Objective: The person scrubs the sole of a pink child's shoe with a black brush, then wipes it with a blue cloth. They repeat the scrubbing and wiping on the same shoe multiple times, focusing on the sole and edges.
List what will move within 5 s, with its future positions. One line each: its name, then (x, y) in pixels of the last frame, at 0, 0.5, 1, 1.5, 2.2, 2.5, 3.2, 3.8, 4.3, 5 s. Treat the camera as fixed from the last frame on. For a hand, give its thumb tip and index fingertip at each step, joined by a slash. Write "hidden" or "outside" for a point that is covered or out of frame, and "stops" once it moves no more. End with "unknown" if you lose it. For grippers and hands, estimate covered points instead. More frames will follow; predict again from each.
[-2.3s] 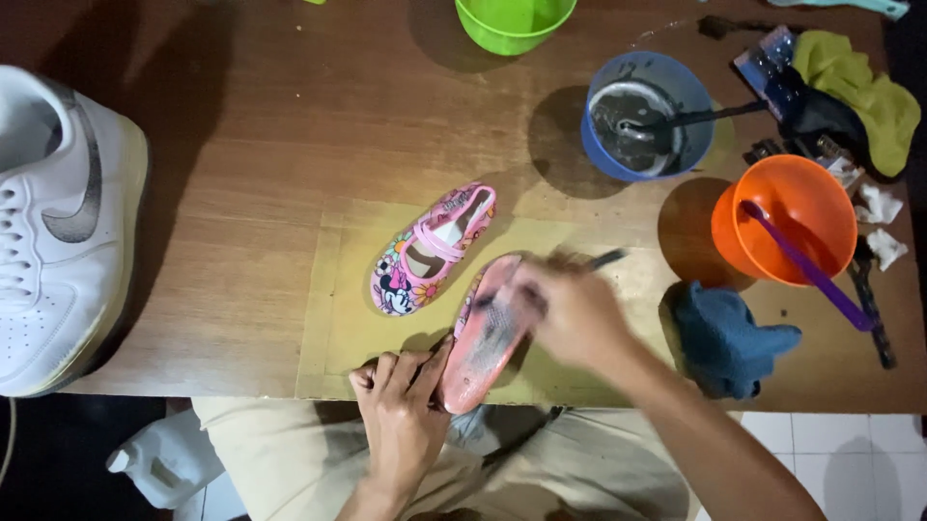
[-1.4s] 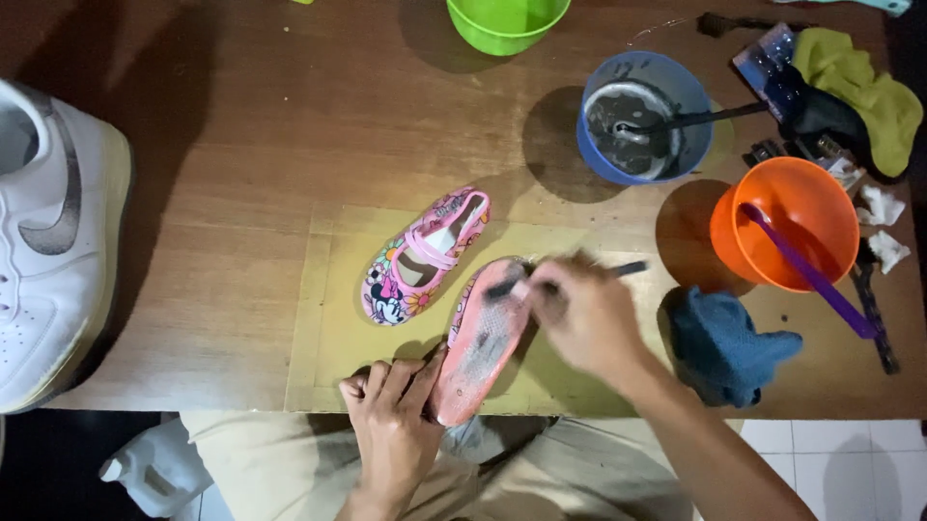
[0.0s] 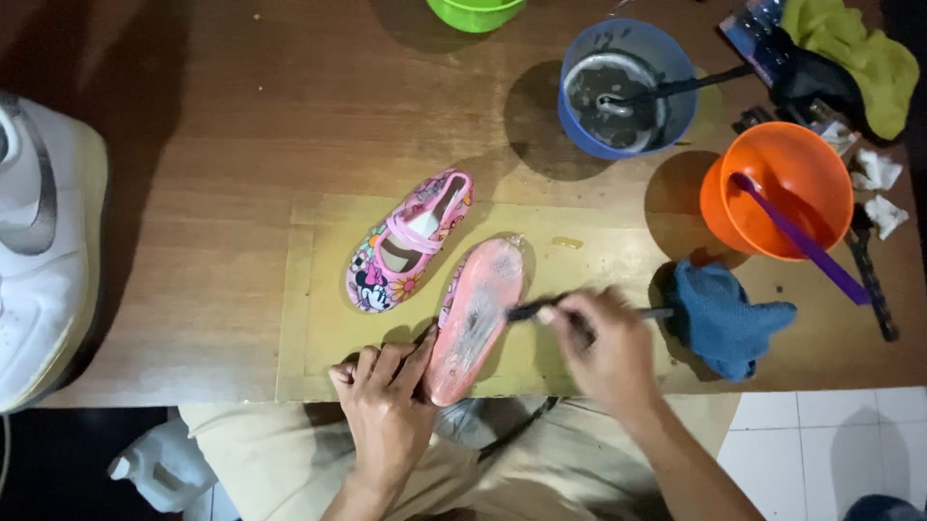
pink child's shoe: (475, 321) (475, 322) (480, 318) (472, 322) (475, 320) (475, 323) (475, 317) (477, 320) (477, 321) (433, 362)
black scrubbing toothbrush: (588, 311) (563, 297) (566, 276) (558, 268) (564, 251) (580, 259) (533, 369) (544, 323) (579, 271) (598, 206)
left hand: (407, 354)/(432, 332) (410, 353)/(431, 337) (412, 357)/(435, 339) (419, 352)/(435, 339) (413, 356)/(434, 338) (416, 353)/(435, 339) (414, 351)/(431, 335) (411, 355)/(429, 343) (415, 356)/(436, 342) (377, 396)/(392, 370)
right hand: (527, 333)/(528, 340) (509, 333)/(508, 336) (515, 314)/(511, 312) (500, 311)/(504, 320) (519, 268)/(532, 269) (528, 283)/(538, 289) (480, 388)/(499, 393) (496, 331)/(517, 328) (533, 293)/(538, 297) (618, 230)/(612, 214)

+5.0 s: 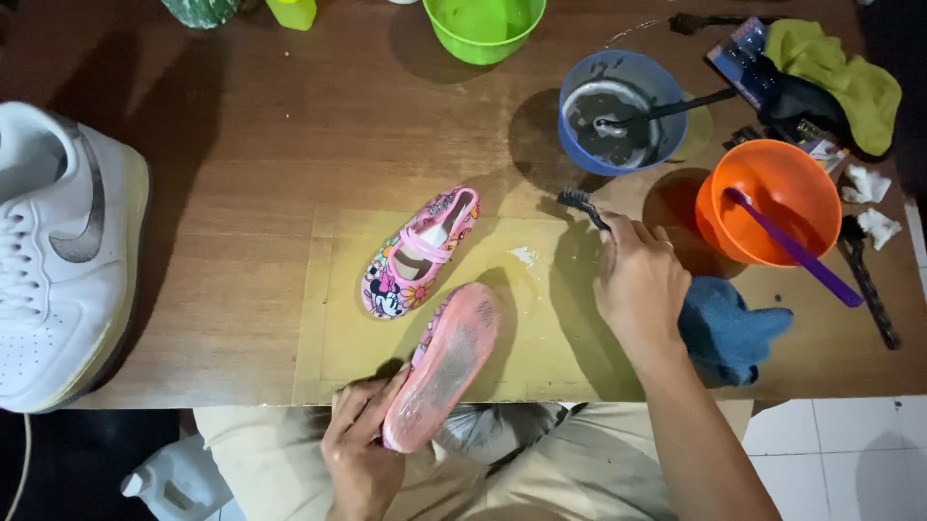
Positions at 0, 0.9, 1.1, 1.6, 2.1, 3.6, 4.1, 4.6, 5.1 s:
pink child's shoe: (442, 366) (400, 368) (397, 372) (445, 385) (452, 398) (490, 398) (434, 408) (417, 419) (448, 456)
black scrubbing toothbrush: (597, 220) (626, 230) stops
blue cloth: (729, 330) (578, 289) (505, 290) (515, 331) (584, 317) (429, 443) (453, 424) (472, 409) (569, 387)
left hand: (389, 399)/(403, 372) (373, 400)/(394, 413) (368, 405)/(387, 413) (418, 430)/(422, 368) (385, 464)/(421, 372) (430, 447)/(442, 436) (439, 446)/(368, 415) (359, 410)/(397, 335) (418, 492)/(421, 428)
right hand: (616, 242)/(609, 227) (568, 307)/(585, 265) (534, 332)/(502, 281) (523, 369)/(543, 285) (594, 329)/(581, 330) outside/(404, 518) (496, 422)/(499, 395) (454, 471)/(459, 420) (549, 447)/(561, 337)

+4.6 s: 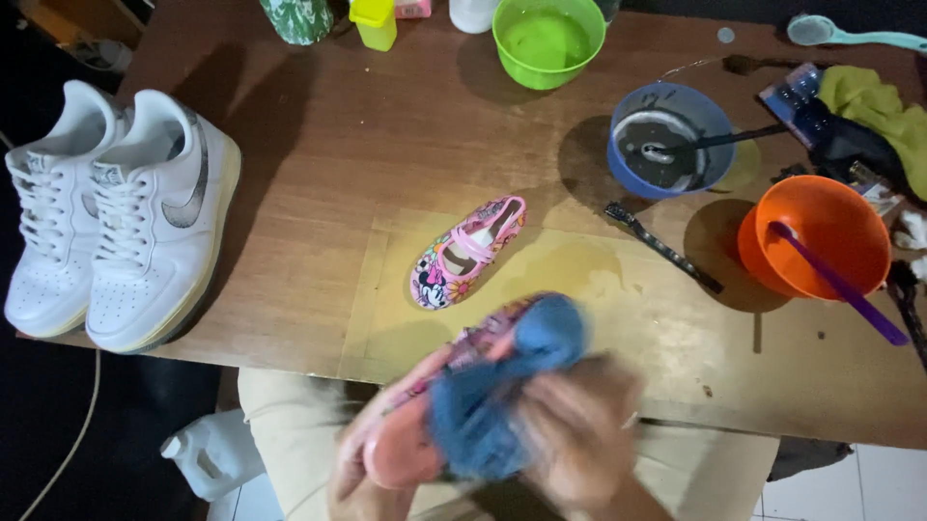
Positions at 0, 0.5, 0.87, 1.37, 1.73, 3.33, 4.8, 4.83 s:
pink child's shoe: (449, 388) (472, 432) (502, 409) (509, 342) (476, 333) (602, 395) (307, 416) (305, 411)
blue cloth: (500, 388) (593, 371) (619, 365) (530, 425) (518, 462) hidden (642, 309) (648, 316)
left hand: (401, 369)/(438, 313) (442, 457)/(449, 404) (484, 476)/(489, 373) (442, 369)/(499, 347) (459, 394)/(467, 354) (577, 502)/(559, 474) (366, 409)/(252, 384) (361, 403)/(252, 384)
right hand: (478, 438)/(488, 391) (571, 408)/(590, 322) (632, 357)/(636, 334) (551, 470)/(521, 458) (525, 462)/(504, 424) unknown

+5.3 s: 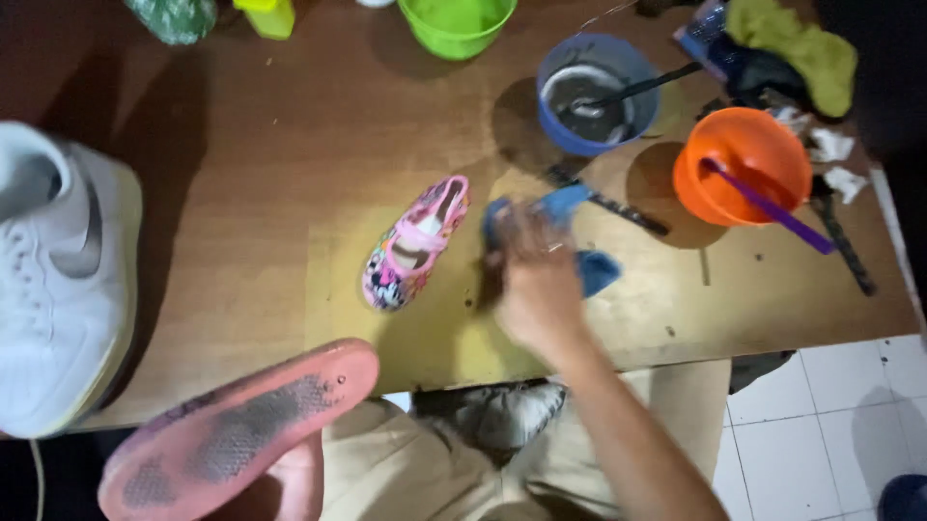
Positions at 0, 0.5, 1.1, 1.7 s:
pink child's shoe: hidden hidden (556, 301) (406, 322)
blue cloth: (553, 236) (643, 308) (778, 315) (778, 315)
right hand: (512, 283)/(496, 229) (607, 327)/(595, 295) (782, 336)/(813, 334) (853, 181)/(849, 156)

